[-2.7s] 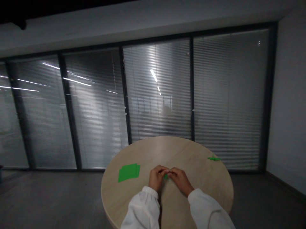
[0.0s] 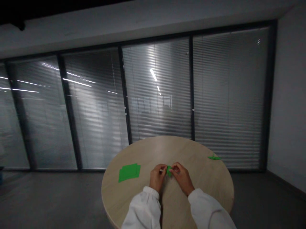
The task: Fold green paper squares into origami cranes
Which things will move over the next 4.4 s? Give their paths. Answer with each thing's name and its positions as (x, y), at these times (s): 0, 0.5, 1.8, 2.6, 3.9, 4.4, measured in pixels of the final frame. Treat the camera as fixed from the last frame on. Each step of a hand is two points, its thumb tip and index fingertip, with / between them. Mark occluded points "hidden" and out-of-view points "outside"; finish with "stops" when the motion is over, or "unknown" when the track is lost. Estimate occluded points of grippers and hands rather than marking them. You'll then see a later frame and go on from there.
left hand: (166, 168)/(168, 168) (168, 169)/(170, 170) (174, 176)/(172, 178) (173, 173)/(173, 178) (168, 171)/(167, 173) (170, 172)/(172, 172)

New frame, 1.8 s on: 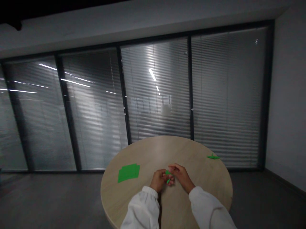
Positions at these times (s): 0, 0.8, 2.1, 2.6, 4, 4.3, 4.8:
left hand: (174, 175)/(171, 177) (173, 173)/(172, 178) (167, 170)/(167, 173) (170, 171)/(172, 172) (168, 169)/(162, 170) (166, 167)/(165, 167) (168, 171)/(166, 168)
right hand: (170, 169)/(169, 169) (171, 167)/(172, 171) (168, 174)/(167, 174) (172, 167)/(172, 170) (170, 169)/(170, 171) (171, 168)/(170, 168) (174, 168)/(170, 162)

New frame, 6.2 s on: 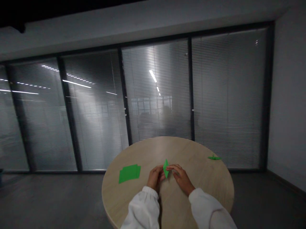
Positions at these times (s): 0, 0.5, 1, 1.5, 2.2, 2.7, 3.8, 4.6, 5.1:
left hand: (164, 167)/(165, 167) (168, 170)/(166, 170) (171, 171)/(169, 178) (170, 171)/(168, 173) (168, 170)/(165, 167) (167, 170)/(166, 169) (168, 170)/(165, 171) (168, 170)/(166, 171) (169, 171)/(167, 171)
right hand: (172, 172)/(167, 169) (169, 170)/(170, 171) (170, 169)/(171, 172) (173, 167)/(172, 169) (173, 167)/(172, 165) (171, 169)/(170, 167) (168, 174)/(168, 174) stops

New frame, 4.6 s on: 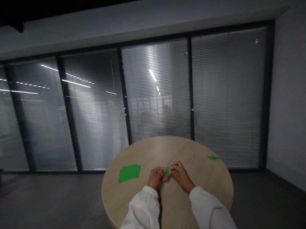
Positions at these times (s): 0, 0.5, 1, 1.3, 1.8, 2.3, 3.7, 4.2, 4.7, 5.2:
right hand: (170, 171)/(169, 172) (170, 172)/(170, 173) (170, 172)/(171, 173) (170, 171)/(172, 172) (169, 175)/(171, 165) (169, 175)/(170, 168) (171, 170)/(168, 167) (171, 171)/(166, 167) stops

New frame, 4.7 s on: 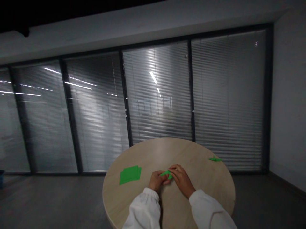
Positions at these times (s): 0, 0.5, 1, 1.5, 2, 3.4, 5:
right hand: (172, 173)/(166, 168) (171, 175)/(166, 170) (172, 172)/(170, 174) (171, 173)/(167, 174) (171, 174)/(170, 176) stops

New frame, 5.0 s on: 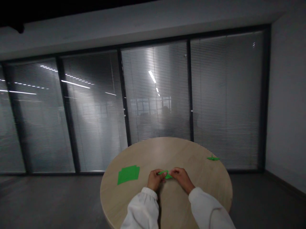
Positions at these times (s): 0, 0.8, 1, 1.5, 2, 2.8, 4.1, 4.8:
left hand: (168, 173)/(166, 175) (165, 170)/(164, 171) (165, 170)/(163, 172) (168, 173)/(163, 170) (168, 173)/(164, 170) (167, 172)/(167, 169) (168, 171)/(168, 172) (165, 172)/(167, 174)
right hand: (170, 173)/(169, 175) (172, 169)/(172, 172) (173, 168)/(172, 172) (170, 171)/(168, 172) (170, 170)/(168, 168) (170, 170)/(167, 169) (172, 169)/(169, 172) (171, 170)/(172, 173)

